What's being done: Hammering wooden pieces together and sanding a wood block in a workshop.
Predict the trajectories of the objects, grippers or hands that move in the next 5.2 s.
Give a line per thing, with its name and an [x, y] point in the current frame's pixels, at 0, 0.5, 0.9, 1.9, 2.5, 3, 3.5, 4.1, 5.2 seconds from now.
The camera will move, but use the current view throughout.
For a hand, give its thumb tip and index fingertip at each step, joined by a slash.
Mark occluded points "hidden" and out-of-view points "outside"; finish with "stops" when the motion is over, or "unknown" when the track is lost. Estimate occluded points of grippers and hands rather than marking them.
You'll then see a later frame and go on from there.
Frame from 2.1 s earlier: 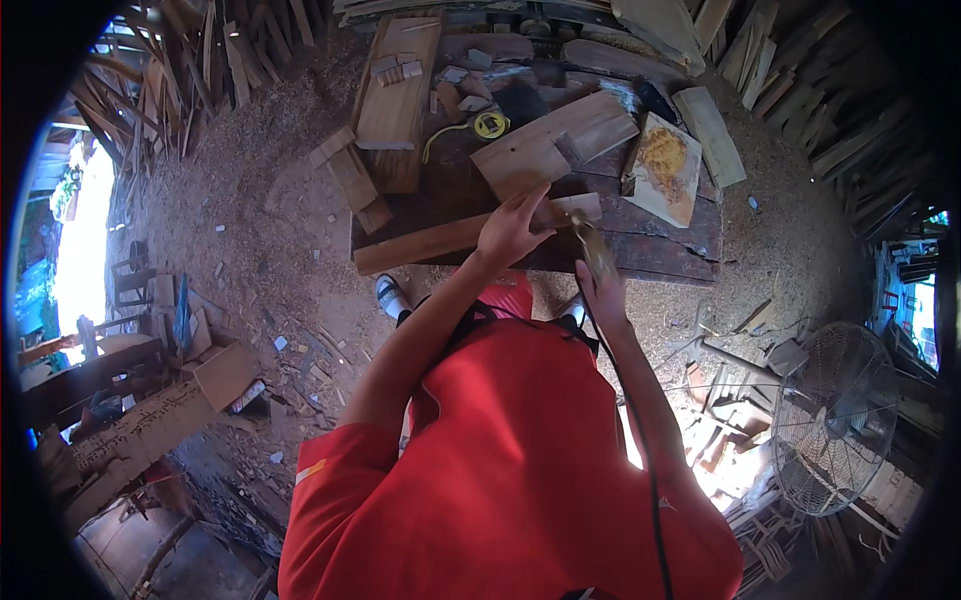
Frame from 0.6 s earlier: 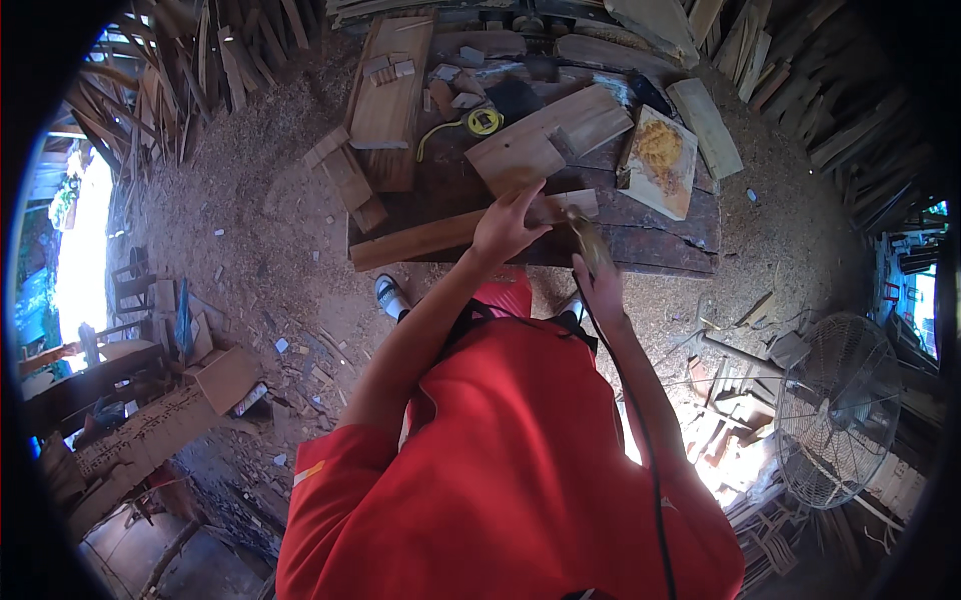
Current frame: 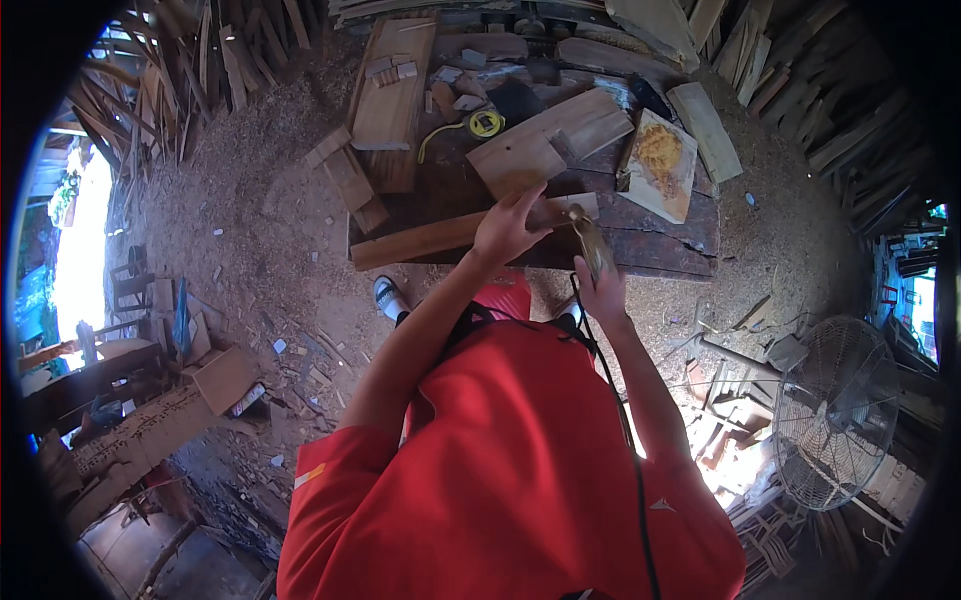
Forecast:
claw hammer with wooden handle: [598, 262] [586, 256] [578, 265] [595, 258] [594, 254] [600, 257] [608, 253] [595, 252] [600, 261]
right hand: [573, 262]/[586, 251] [574, 262]/[587, 246] [568, 267]/[583, 256] [573, 261]/[584, 252] [576, 255]/[587, 246] [581, 248]/[592, 244] [589, 238]/[601, 245] [572, 242]/[587, 243] [579, 249]/[591, 251]

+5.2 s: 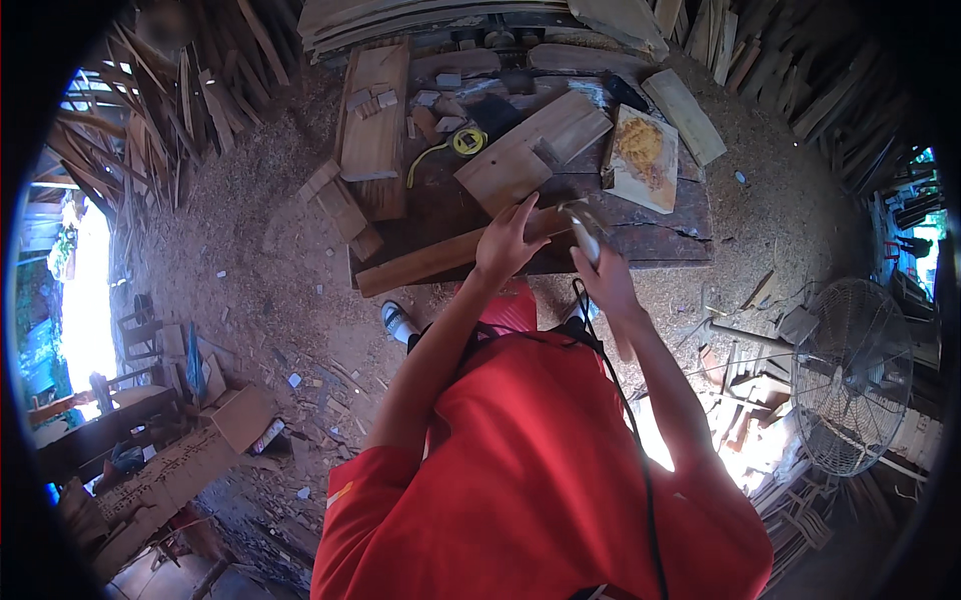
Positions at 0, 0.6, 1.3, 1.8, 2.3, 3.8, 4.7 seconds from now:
claw hammer with wooden handle: [598, 259] [629, 257] [624, 263] [558, 193] [462, 179] [424, 167] [424, 167]
dark sandpaper sheet: [493, 115] [493, 115] [493, 115] [493, 115] [493, 115] [494, 89] hidden
left hand: [549, 242]/[538, 192] [546, 238]/[563, 214] [564, 248]/[563, 230] [560, 219]/[556, 197] [465, 166]/[466, 166] [496, 121]/[497, 99] [501, 204]/[509, 212]
right hand: [575, 250]/[587, 251] [612, 238]/[616, 259] [601, 265]/[617, 237] [577, 198]/[571, 166] [583, 260]/[603, 224] [577, 262]/[600, 222] [520, 263]/[523, 213]

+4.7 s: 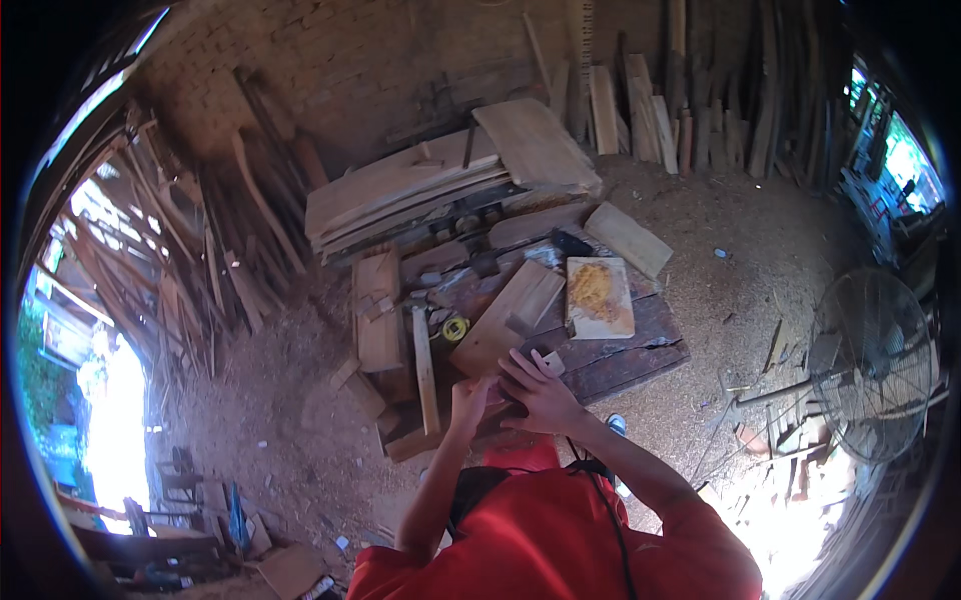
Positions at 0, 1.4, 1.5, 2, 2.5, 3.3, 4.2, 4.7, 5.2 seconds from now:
long wooden block: [483, 408] [493, 415] [496, 416] [494, 429] [471, 413] [475, 400] [475, 400] [471, 395] [482, 395]
dark sandpaper sheet: hidden [527, 375] [531, 371] [545, 356] [499, 367] [528, 326] [508, 349] [513, 343] [506, 348]
left hand: [489, 374]/[498, 378] [474, 447]/[454, 423] [471, 454]/[449, 429] [456, 487]/[441, 460] [449, 460]/[424, 439] [454, 444]/[426, 427] [466, 427]/[402, 382] [448, 427]/[399, 387] [480, 439]/[449, 398]
right hand: [511, 417]/[503, 378] [528, 403]/[521, 385] [517, 423]/[506, 405] [539, 388]/[529, 371] [504, 393]/[497, 370] [533, 363]/[531, 345] [524, 357]/[511, 349] [519, 370]/[515, 355] [513, 373]/[502, 360]

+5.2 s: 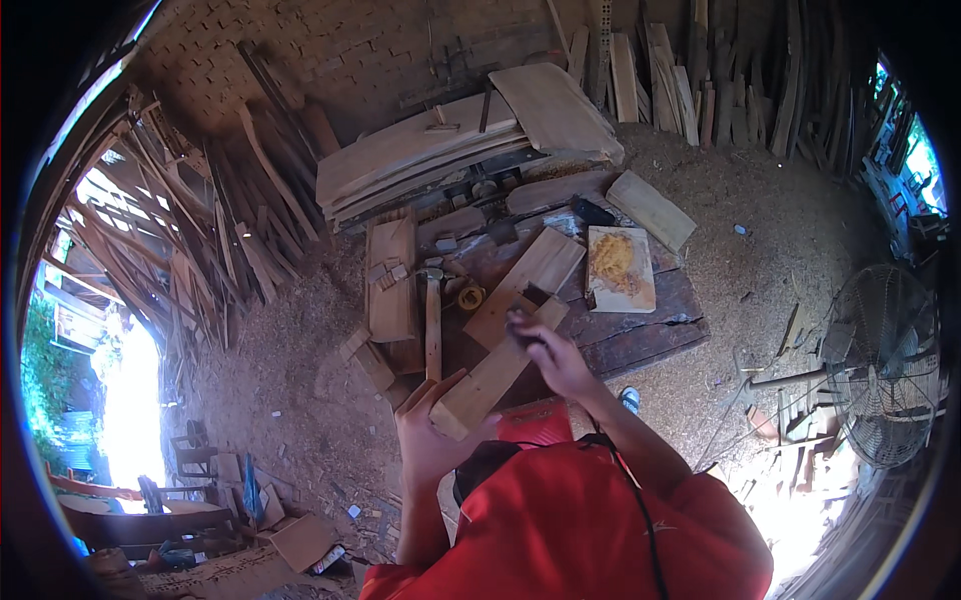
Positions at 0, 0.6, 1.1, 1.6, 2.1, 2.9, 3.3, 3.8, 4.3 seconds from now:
dark sandpaper sheet: [521, 322] [511, 338] [546, 302] [492, 351] [500, 342] [489, 352] [483, 359] [514, 333] [544, 332]
left hand: [493, 418]/[461, 374] [473, 409]/[452, 387] [471, 411]/[450, 387] [470, 411]/[450, 388] [472, 406]/[446, 381] [489, 428]/[454, 394] [504, 430]/[469, 392] [495, 423]/[437, 364] [498, 420]/[446, 358]
right hand: [527, 347]/[516, 333] [524, 338]/[512, 330] [541, 316]/[535, 326] [502, 350]/[501, 361] [512, 347]/[501, 343] [499, 344]/[492, 345] [505, 363]/[484, 355] [521, 339]/[512, 334] [543, 350]/[537, 327]

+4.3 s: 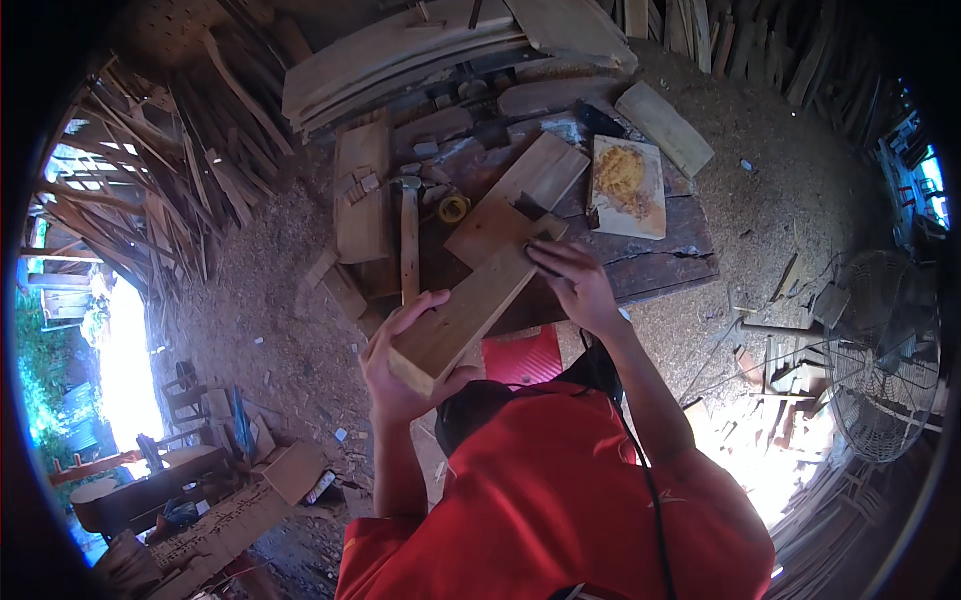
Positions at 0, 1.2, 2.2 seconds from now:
long wooden block: [475, 304] [439, 262] [471, 210]
dark sandpaper sheet: [542, 255] [656, 237] [509, 187]
left hand: [485, 369]/[421, 293] [294, 327]/[272, 299] [464, 257]/[438, 224]
right hand: [539, 277]/[533, 248] [664, 240]/[656, 242] [525, 199]/[502, 181]

